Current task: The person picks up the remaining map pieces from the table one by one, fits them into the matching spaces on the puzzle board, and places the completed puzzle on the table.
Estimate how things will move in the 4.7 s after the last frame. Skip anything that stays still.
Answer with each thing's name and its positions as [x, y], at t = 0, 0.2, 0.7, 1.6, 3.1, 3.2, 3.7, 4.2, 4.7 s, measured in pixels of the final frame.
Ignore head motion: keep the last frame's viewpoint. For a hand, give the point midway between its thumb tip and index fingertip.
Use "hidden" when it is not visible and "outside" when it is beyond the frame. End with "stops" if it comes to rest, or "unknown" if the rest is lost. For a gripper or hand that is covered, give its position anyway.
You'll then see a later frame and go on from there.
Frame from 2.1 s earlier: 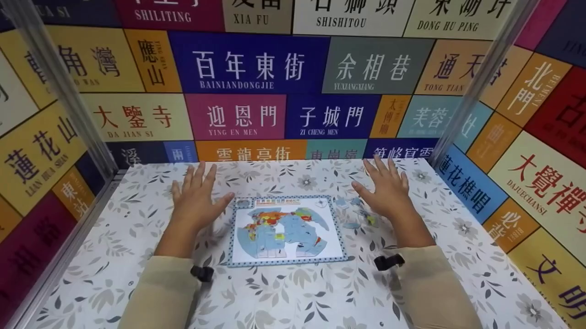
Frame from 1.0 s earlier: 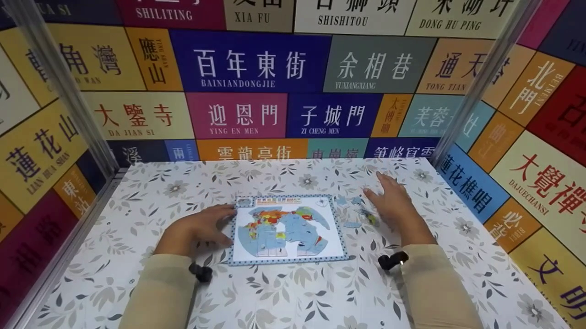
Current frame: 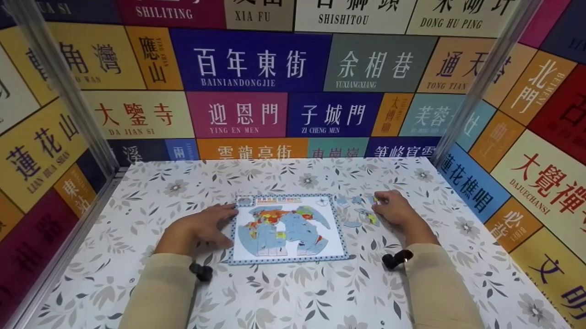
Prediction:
blue and yellow map puzzle piece: [372, 200] [372, 200] [371, 200] [373, 200] [330, 186] [327, 186] [311, 188] [291, 192] [267, 197]
right hand: [379, 195] [378, 195] [378, 196] [377, 195] [330, 183] [327, 184] [309, 186] [289, 190] [268, 195]

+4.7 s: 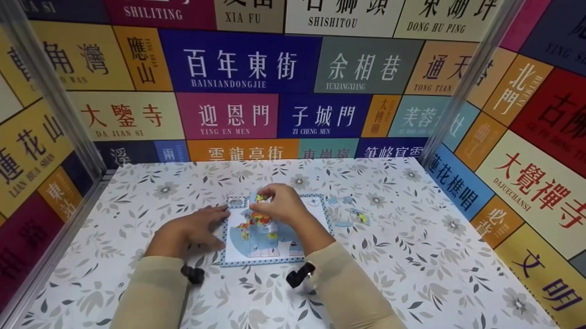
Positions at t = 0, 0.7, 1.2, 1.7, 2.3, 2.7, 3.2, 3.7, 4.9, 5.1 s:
blue and yellow map puzzle piece: [259, 198] [241, 204] [240, 210] [242, 217] stops
right hand: [260, 196] [242, 202] [242, 208] [243, 215] [243, 217] [242, 215] [242, 217] [243, 218] [246, 209] [248, 204]

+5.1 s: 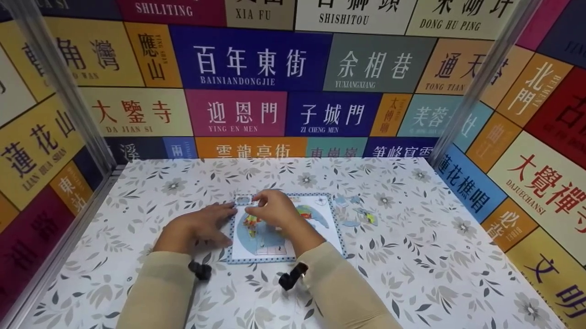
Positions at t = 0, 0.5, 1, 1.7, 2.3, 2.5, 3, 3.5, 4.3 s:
right hand: [255, 201] [270, 192] [294, 191] [333, 197] [349, 206] [350, 208] [355, 214] [356, 220] [356, 219]

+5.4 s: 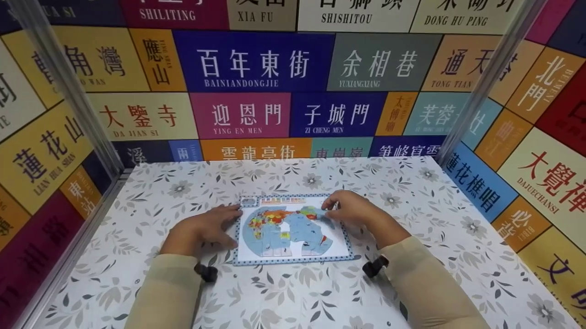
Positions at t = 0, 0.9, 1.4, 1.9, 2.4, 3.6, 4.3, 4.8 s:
light blue map puzzle piece: [323, 212] [295, 207] [291, 208] stops
right hand: [331, 208] [305, 202] [300, 203] [300, 204] [300, 202] [350, 194] [380, 201] [380, 206]

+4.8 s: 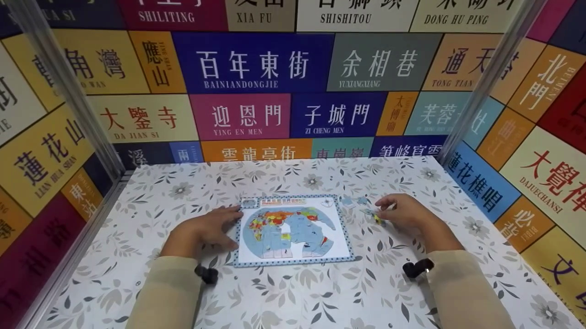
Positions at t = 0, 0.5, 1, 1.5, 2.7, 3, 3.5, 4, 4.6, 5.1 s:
blue map puzzle piece with yellow-green patch: [375, 218] [375, 216] [376, 216] [373, 214] [333, 222] [330, 224] [329, 226] [328, 228] stops
right hand: [381, 206] [380, 214] [380, 214] [378, 213] [338, 219] [333, 221] [332, 223] [333, 225] [329, 225] [334, 221]

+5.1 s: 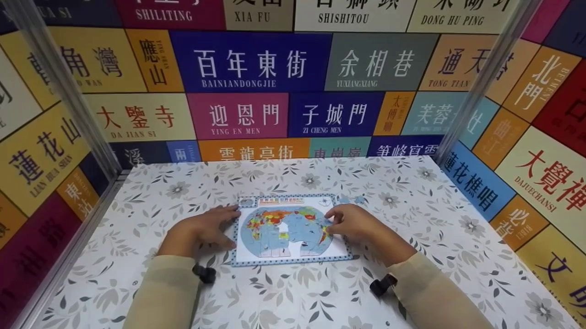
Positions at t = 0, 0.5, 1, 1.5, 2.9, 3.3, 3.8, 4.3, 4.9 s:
light blue map puzzle piece: [344, 200] [344, 200] [344, 200] [344, 200] [344, 202] [344, 201] [343, 201] [336, 200] [311, 209]
right hand: [332, 220] [359, 199] [361, 197] [354, 190] [350, 199] [350, 200] [348, 199] [339, 198] [316, 207]

